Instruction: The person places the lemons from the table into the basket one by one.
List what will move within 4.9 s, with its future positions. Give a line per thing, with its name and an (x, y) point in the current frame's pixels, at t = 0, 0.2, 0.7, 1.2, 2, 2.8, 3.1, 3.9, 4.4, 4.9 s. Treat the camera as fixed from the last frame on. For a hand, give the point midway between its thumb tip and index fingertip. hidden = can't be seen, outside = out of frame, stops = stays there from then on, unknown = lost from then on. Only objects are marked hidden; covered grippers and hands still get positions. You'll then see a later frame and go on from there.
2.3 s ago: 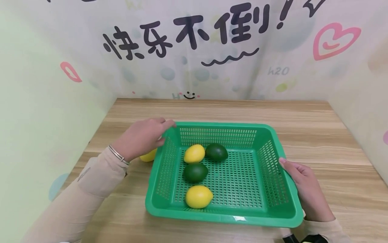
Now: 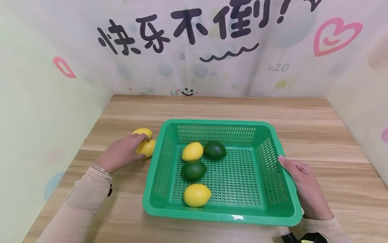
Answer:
yellow lemon: (146, 148) (147, 149) (145, 152) (143, 150) (141, 146) (135, 139) (136, 139) (144, 135) (152, 133) (157, 133)
left hand: (146, 149) (147, 150) (148, 152) (143, 151) (141, 147) (135, 141) (136, 140) (144, 136) (153, 134) (157, 134)

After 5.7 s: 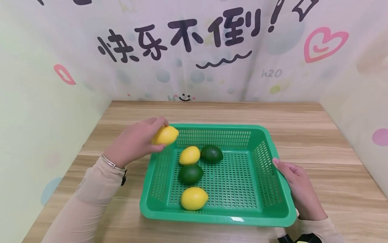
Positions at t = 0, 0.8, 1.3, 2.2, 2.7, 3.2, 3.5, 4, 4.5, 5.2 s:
yellow lemon: (164, 136) (176, 139) (181, 141) (191, 142) (200, 143) (204, 146) (207, 146) (210, 149) (213, 152) (214, 156)
left hand: (165, 137) (176, 141) (180, 143) (190, 144) (197, 144) (201, 146) (204, 147) (209, 149) (213, 153) (213, 158)

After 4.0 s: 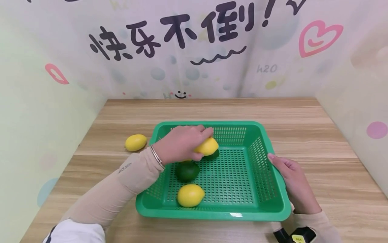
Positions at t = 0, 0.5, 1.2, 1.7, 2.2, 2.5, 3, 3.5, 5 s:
yellow lemon: (206, 146) (208, 149) (209, 153) (211, 156) (213, 162) (215, 163) (216, 168) (217, 170) (218, 172)
left hand: (204, 147) (208, 150) (209, 155) (210, 159) (211, 163) (213, 165) (215, 169) (215, 170) (216, 172)

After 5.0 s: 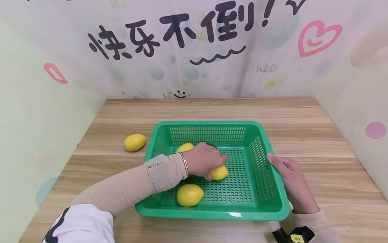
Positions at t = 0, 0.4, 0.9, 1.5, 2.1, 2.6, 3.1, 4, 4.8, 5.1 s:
left hand: (215, 172) (216, 171) (216, 168) (210, 152) (198, 144) (187, 141) (177, 140) (163, 138) (149, 138) (147, 137)

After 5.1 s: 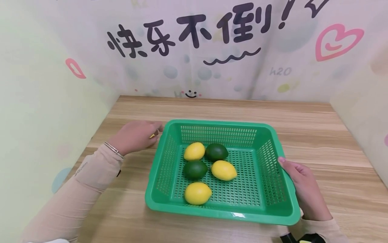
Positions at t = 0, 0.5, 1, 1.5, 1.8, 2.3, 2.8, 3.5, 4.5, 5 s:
yellow lemon: (149, 136) (149, 136) (148, 136) (148, 136) (146, 134) (145, 133) (144, 133) (142, 131) (142, 122) (146, 120)
left hand: (159, 134) (155, 136) (154, 135) (151, 133) (150, 134) (149, 134) (150, 134) (146, 131) (147, 124) (151, 122)

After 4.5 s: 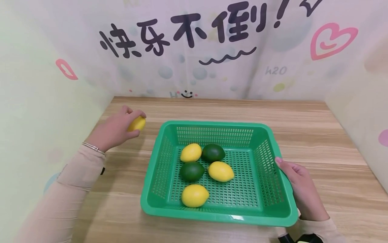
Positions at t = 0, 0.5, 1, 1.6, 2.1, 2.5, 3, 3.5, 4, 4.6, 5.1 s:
yellow lemon: (136, 124) (140, 122) (151, 123) (163, 128) (173, 132) (181, 135) (185, 139) (192, 144) (195, 152) (204, 161) (209, 166)
left hand: (142, 126) (146, 124) (155, 125) (169, 130) (179, 135) (186, 140) (189, 144) (195, 149) (199, 157) (205, 165) (212, 172)

